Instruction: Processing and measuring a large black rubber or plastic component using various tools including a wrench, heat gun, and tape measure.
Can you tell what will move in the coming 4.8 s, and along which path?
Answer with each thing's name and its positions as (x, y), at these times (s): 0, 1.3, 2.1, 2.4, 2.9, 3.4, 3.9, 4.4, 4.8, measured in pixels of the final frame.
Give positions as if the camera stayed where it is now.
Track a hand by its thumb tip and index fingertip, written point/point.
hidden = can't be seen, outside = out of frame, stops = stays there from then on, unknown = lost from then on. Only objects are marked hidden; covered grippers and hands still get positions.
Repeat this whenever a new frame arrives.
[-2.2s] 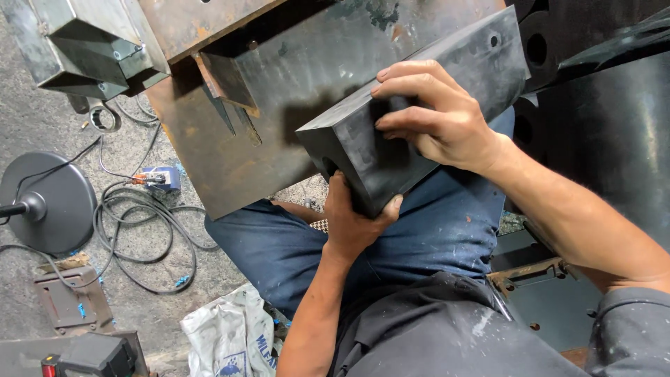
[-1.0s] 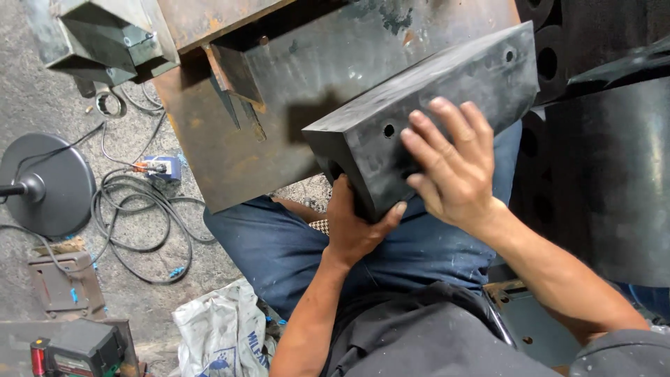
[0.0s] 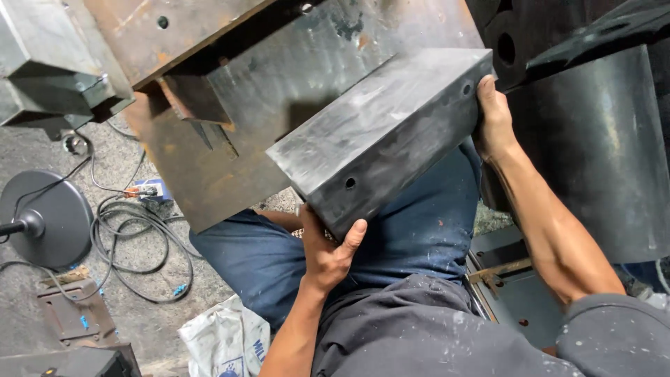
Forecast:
black D-shaped rubber block with holes: (382, 134) (403, 86) (422, 58) (386, 50) (427, 79) (416, 75) (411, 74) (414, 67) (419, 64)
steel measuring tape strip: (484, 301) (484, 301) (484, 301) (490, 290) (542, 303) (528, 125) (453, 87) (455, 69) (450, 77)
left hand: (361, 223)/(325, 196) (327, 74)/(305, 67) (347, 42)/(333, 37) (315, 41)/(289, 30) (343, 76)/(308, 54) (328, 74)/(313, 54) (296, 32)/(304, 36) (297, 21)/(307, 41) (300, 18)/(306, 43)
right hand: (492, 80)/(456, 81) (489, 108)/(476, 118) (530, 312)/(550, 307) (514, 343)/(528, 328) (575, 346)/(572, 320) (608, 241)/(600, 221) (553, 116)/(547, 104) (564, 103)/(555, 110) (543, 79)/(524, 93)

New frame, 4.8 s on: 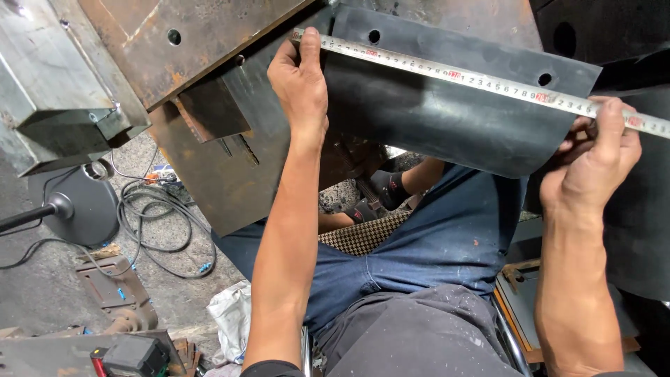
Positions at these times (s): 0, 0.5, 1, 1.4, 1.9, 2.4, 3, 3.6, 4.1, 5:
black D-shaped rubber block with holes: (455, 94) (459, 92) (454, 87) (454, 84) (456, 84) (455, 87) (451, 93) (473, 114) (459, 127) (466, 102)
steel measuring tape strip: (492, 85) (491, 83) (490, 80) (490, 81) (492, 81) (474, 82) (467, 81) (471, 252) (567, 184) (592, 177)
left hand: (308, 30)/(317, 57) (316, 23)/(322, 55) (314, 23)/(321, 55) (314, 21)/(322, 54) (313, 21)/(321, 53) (303, 23)/(309, 55) (294, 32)/(308, 50) (420, 162)/(426, 172) (360, 122)/(326, 101) (500, 101)/(498, 86)
right hand: (616, 109)/(588, 121) (599, 101)/(590, 105) (596, 99)/(584, 100) (594, 96)/(586, 103) (590, 91)/(587, 99) (604, 87)/(593, 99) (595, 89)/(583, 103) (525, 298)/(535, 275) (567, 207)/(548, 207) (635, 155)/(613, 147)

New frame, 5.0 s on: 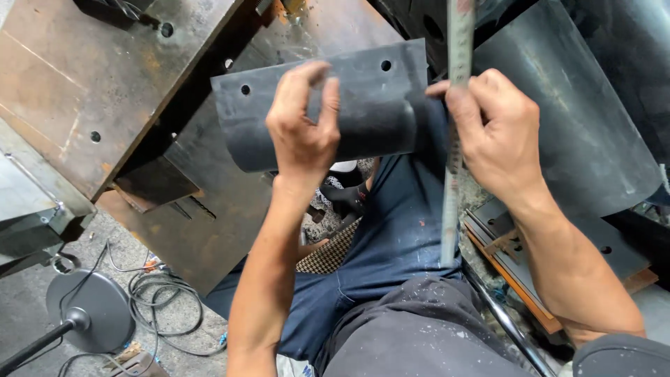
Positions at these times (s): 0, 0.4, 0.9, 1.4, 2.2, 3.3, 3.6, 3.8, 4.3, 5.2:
steel measuring tape strip: (456, 120) (405, 150) (396, 144) (397, 136) (396, 137) (380, 141) (318, 148) (289, 160) (285, 174) (288, 172)
left hand: (334, 84)/(326, 73) (402, 144)/(413, 155) (396, 148)/(404, 161) (395, 125)/(409, 134) (391, 129)/(409, 139) (378, 133)/(394, 142) (311, 139)/(330, 148) (278, 143)/(299, 153) (279, 156)/(297, 167) (277, 149)/(292, 149)
right hand: (446, 90)/(436, 90) (388, 97)/(399, 80) (384, 20)/(387, 14) (377, 9)/(383, 20) (377, 15)/(382, 23) (367, 12)/(371, 15) (279, 24)/(294, 32) (256, 35)/(267, 40) (255, 37)/(264, 32) (260, 32)/(272, 35)

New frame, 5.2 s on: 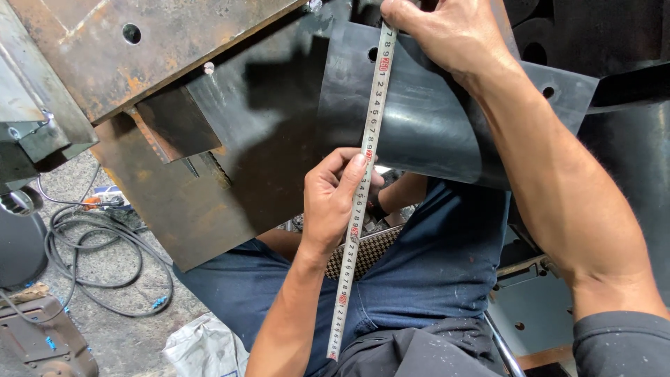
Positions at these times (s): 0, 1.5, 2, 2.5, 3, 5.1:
black D-shaped rubber block with holes: (442, 110) (442, 110) (442, 110) (442, 110) (442, 110) (581, 189)
steel measuring tape strip: (362, 186) (356, 191) (354, 190) (354, 190) (353, 192) (554, 372)
left hand: (362, 158)/(375, 161) (360, 136)/(371, 150) (359, 136)/(370, 150) (358, 137)/(369, 151) (358, 138)/(368, 151) (561, 117)/(558, 82)
right hand: (387, 9)/(395, 17) (383, 6)/(391, 12) (383, 6)/(388, 11) (380, 7)/(385, 11) (380, 10)/(387, 23) outside

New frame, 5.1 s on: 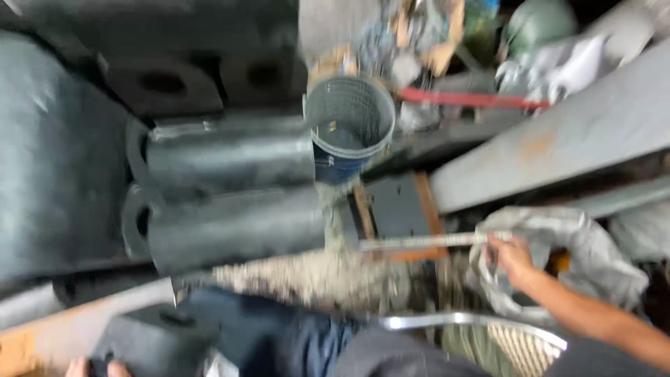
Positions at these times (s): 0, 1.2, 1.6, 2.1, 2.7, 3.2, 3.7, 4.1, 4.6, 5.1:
black D-shaped rubber block with holes: (152, 343) (150, 279) (134, 328) outside outside (55, 356) outside outside outside outside
steel measuring tape strip: (440, 242) (430, 217) (436, 233) (436, 233) hidden hidden hidden hidden hidden hidden
left hand: (108, 337)/(84, 336) (76, 342)/(73, 354) outside outside outside (159, 358)/(186, 327) outside outside outside outside
right hand: (490, 235)/(487, 238) (466, 218)/(464, 221) (488, 233)/(482, 244) (267, 300)/(255, 282) (147, 376)/(146, 338) outside outside outside outside outside

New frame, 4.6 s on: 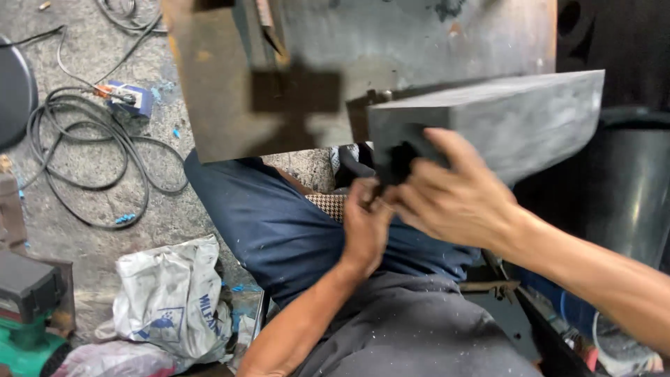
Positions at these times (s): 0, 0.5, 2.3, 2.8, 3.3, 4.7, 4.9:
black D-shaped rubber block with holes: (487, 136) (547, 110) hidden (424, 124) (451, 104) (551, 70) (543, 72)
green cordless heat gun / blower: (26, 325) (26, 325) (26, 325) (26, 325) (26, 325) (290, 216) (350, 197)
left hand: (395, 193)/(386, 187) (520, 229)/(470, 157) (421, 280)/(427, 231) (246, 258)/(239, 238) (46, 324)/(68, 316) (272, 210)/(279, 208) (313, 204)/(315, 198)
right hand: (402, 210)/(429, 195) (568, 145)/(578, 141) unknown

